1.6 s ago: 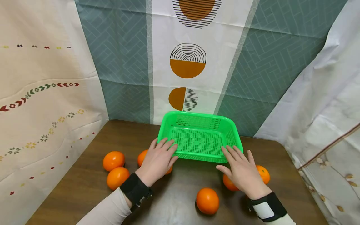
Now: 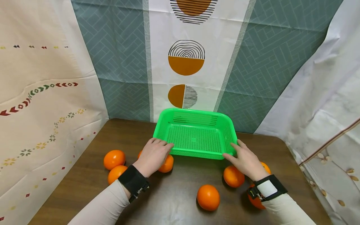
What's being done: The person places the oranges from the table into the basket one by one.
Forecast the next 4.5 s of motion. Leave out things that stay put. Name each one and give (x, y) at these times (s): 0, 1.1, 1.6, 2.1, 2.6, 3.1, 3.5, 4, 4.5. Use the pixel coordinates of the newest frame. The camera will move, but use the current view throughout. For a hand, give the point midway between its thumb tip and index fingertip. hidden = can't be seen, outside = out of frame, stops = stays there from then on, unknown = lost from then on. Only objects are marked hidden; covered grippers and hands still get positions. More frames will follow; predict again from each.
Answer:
green plastic basket: (195, 134) (181, 132) stops
left hand: (170, 149) (155, 147) stops
right hand: (227, 149) (212, 148) (215, 148) (216, 162) (210, 177) (201, 195) (199, 201) (199, 200) (199, 197)

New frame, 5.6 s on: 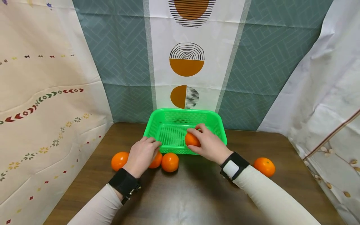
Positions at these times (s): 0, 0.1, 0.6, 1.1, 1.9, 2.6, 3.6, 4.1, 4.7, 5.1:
orange: (193, 140) (191, 137) (182, 136) (172, 139) (167, 141) stops
right hand: (186, 140) (184, 136) (176, 135) (167, 139) (162, 139) (161, 138) (166, 134) (198, 140) (230, 171) (228, 174)

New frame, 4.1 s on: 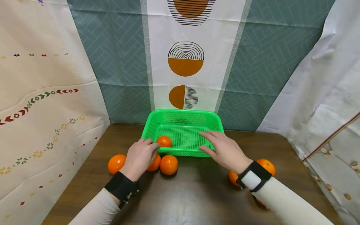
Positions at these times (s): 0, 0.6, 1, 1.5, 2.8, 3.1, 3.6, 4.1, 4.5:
orange: (238, 175) (238, 175) (238, 175) (235, 174) (235, 173) (232, 168) (224, 153) (211, 140) (203, 135)
right hand: (198, 142) (231, 174) (229, 177) (229, 176) (227, 174) (225, 169) (216, 153) (204, 141) (196, 134)

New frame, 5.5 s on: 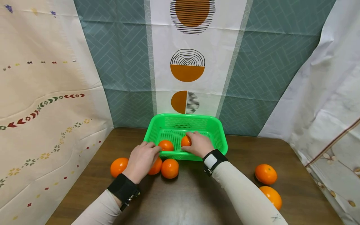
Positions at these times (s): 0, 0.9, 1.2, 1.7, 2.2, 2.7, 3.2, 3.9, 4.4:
orange: (187, 143) (180, 148) (177, 148) stops
right hand: (182, 142) (175, 145) (172, 145) (173, 142) (179, 141) (186, 144) (187, 146) (195, 152) (201, 154)

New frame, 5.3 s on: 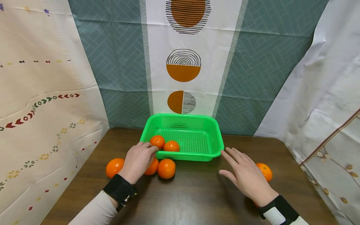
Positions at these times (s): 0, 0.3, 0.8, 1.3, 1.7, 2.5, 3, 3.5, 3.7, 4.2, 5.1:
right hand: (219, 163) (220, 163) (226, 166) (234, 171) (240, 175) (247, 184) (250, 194) stops

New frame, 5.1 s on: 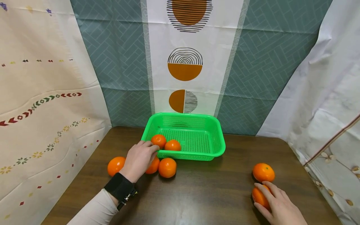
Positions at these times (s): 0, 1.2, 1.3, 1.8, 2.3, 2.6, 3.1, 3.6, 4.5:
large orange: (264, 197) (260, 192) (259, 190) (253, 186) (245, 175) (238, 168) (228, 160) (222, 156) (210, 146)
right hand: (252, 196) (249, 190) (248, 189) (242, 184) (235, 174) (229, 168) (219, 160) (214, 155) (201, 145)

